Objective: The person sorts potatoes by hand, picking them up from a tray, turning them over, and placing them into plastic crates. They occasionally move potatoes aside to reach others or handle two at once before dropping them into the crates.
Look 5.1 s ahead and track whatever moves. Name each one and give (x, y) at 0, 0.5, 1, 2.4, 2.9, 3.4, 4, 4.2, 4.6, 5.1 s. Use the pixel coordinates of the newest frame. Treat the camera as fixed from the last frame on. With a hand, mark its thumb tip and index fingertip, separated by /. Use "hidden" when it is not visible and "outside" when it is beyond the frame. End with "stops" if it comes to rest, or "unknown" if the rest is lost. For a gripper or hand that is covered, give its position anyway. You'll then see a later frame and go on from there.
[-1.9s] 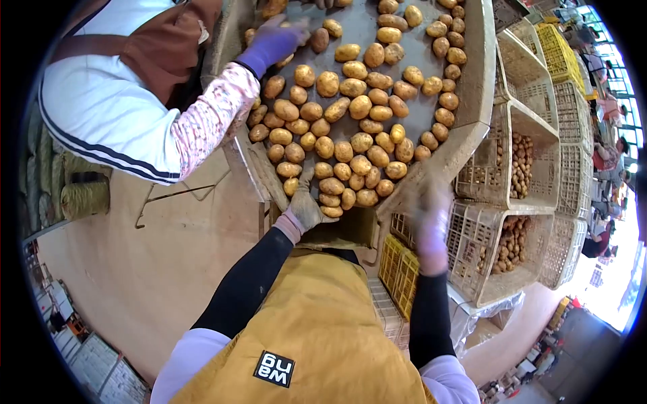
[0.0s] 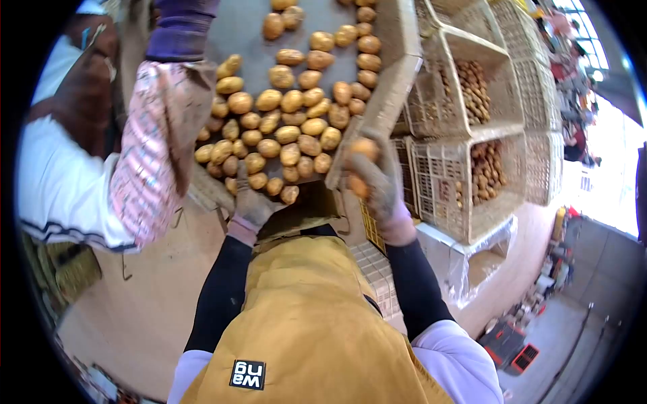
round yellow potato: hidden hidden hidden hidden hidden hidden hidden hidden (459, 8) outside
left hand: (237, 162)/(273, 157) (241, 167)/(267, 159) (274, 158)/(291, 153) (254, 162)/(276, 162) (261, 172)/(274, 168) (229, 152)/(264, 130) (229, 178)/(247, 169) (248, 185)/(255, 188) (237, 169)/(263, 159) (225, 175)/(257, 160)
right hand: (365, 159)/(372, 135) (435, 188)/(450, 173) (269, 160)/(266, 133) (353, 147)/(360, 132) (454, 199)/(462, 187) (272, 170)/(276, 135) (269, 139)/(258, 111) (264, 125)/(257, 108) (441, 26)/(475, 15) (265, 154)/(272, 113)

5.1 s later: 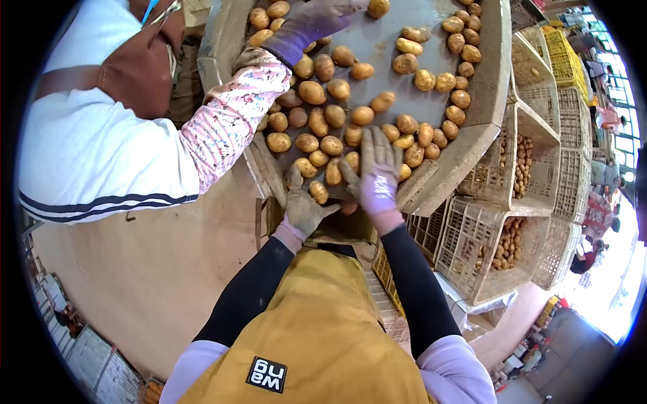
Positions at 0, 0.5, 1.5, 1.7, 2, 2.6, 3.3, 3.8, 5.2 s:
tan oval potato: hidden hidden (423, 209) (506, 289) hidden hidden hidden hidden hidden
reddish-tan oval potato: hidden hidden hidden hidden hidden hidden (363, 126) (363, 126) (335, 142)
left hand: (293, 167)/(324, 164) (311, 165)/(332, 164) (315, 158)/(337, 167) (312, 162)/(328, 171) (314, 163)/(330, 168) (318, 174)/(333, 175) (327, 172)/(330, 169) (312, 155)/(331, 164) (320, 165)/(335, 166)
right hand: (341, 163)/(364, 128) (312, 117)/(307, 90) (417, 204)/(421, 191) (509, 283)/(508, 280) (484, 254)/(497, 246) (279, 110)/(274, 93) (474, 215)/(492, 202) (393, 138)/(395, 112) (339, 157)/(337, 117)

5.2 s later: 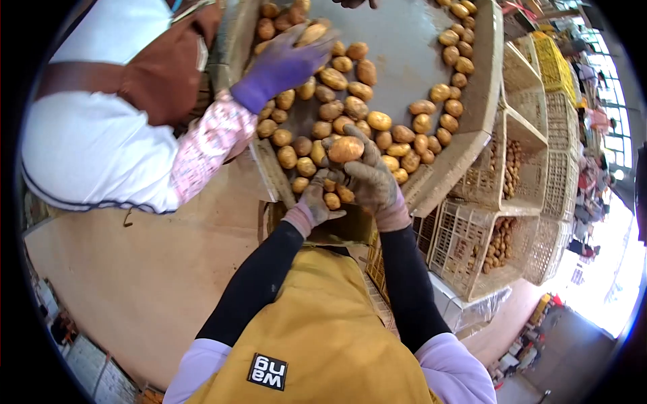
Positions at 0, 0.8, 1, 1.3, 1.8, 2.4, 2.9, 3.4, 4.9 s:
left hand: (323, 170)/(337, 171) (324, 170)/(334, 172) (321, 176)/(331, 174) (302, 167)/(333, 166) (321, 172)/(332, 175) (324, 168)/(335, 173) (326, 169)/(336, 174) (324, 170)/(333, 174) (311, 168)/(329, 169)
right hand: (349, 163)/(345, 126) (474, 214)/(491, 207) (358, 150)/(377, 121) (355, 174)/(367, 147) (314, 102)/(314, 92) (480, 131)/(495, 119) (418, 105)/(420, 92) (584, 133)/(598, 127) (377, 137)/(395, 120)

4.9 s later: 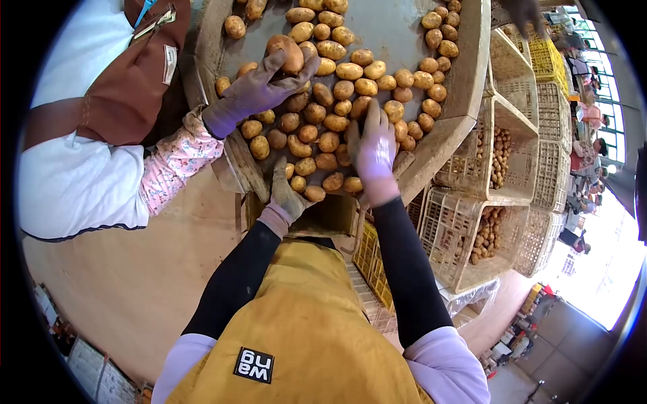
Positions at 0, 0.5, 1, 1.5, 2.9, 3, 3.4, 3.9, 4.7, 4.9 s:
left hand: (283, 157)/(303, 157) (294, 158)/(309, 159) (286, 160)/(311, 163) (295, 159)/(310, 161) (299, 161)/(309, 167) (301, 160)/(310, 167) (298, 159)/(306, 166) (302, 161)/(306, 167) (303, 161)/(308, 168) (298, 160)/(304, 167)
right hand: (351, 122)/(371, 104) (445, 183)/(462, 173) (311, 141)/(329, 105) (276, 108)/(274, 77) (468, 301)/(477, 301) (467, 270)/(483, 269) (492, 249)/(510, 256) (448, 273)/(453, 270) (419, 271)/(441, 275) (391, 271)/(414, 272)

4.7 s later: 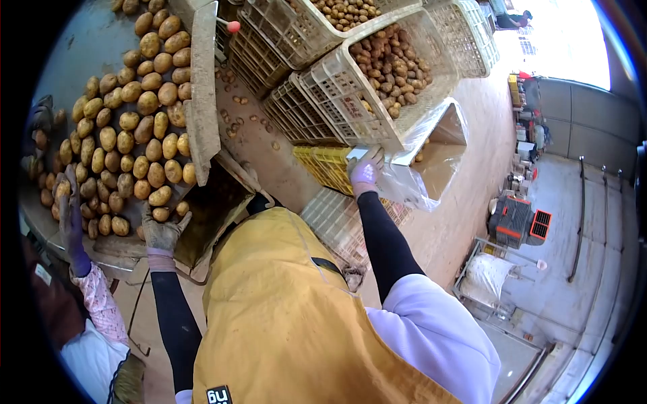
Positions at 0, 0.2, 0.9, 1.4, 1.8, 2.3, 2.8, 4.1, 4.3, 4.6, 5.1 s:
white cardboard box with plastic liner: (417, 164) (394, 172) stops
large golden oblong potato: hidden hidden hidden hidden hidden (108, 169) (424, 145) hidden hidden hidden hidden
left hand: (145, 198)/(161, 192) (145, 200)/(161, 193) (126, 234)/(138, 204) (124, 227)/(136, 195) (134, 212)/(147, 193) (134, 211)/(149, 194) (136, 210)/(149, 195) (132, 215)/(138, 191) (153, 207)/(157, 198) (127, 224)/(144, 194) (152, 200)/(162, 186)
right hand: (353, 159)/(378, 145) (326, 183)/(346, 166) (155, 225)/(140, 211) (131, 195)/(109, 173) (98, 176)/(82, 164) (100, 146)/(96, 159) (434, 127)/(428, 112) (137, 218)/(115, 206) (121, 193)/(102, 177) (141, 211)/(121, 196) (126, 162)/(112, 145)

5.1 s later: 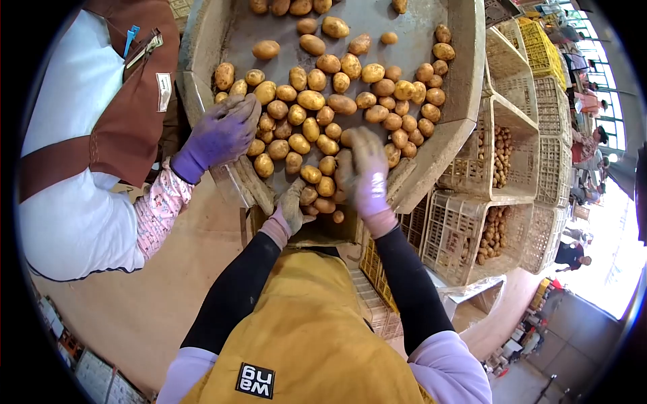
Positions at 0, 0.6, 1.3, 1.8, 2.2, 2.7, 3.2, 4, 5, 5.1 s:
left hand: (300, 176)/(313, 174) (301, 177)/(311, 176) (292, 167)/(323, 168) (295, 168)/(319, 175) (301, 171)/(311, 177) (276, 170)/(312, 163) (294, 166)/(315, 168) (296, 180)/(308, 178) (288, 174)/(297, 175) (289, 174)/(302, 170)
right hand: (351, 147)/(359, 125) (356, 133)/(366, 125) (352, 163)/(351, 155) (372, 162)/(378, 153) (373, 162)/(379, 157) (327, 140)/(339, 115) (365, 131)/(370, 118) (291, 140)/(302, 108) (291, 143)/(302, 108) (270, 154)/(264, 126)

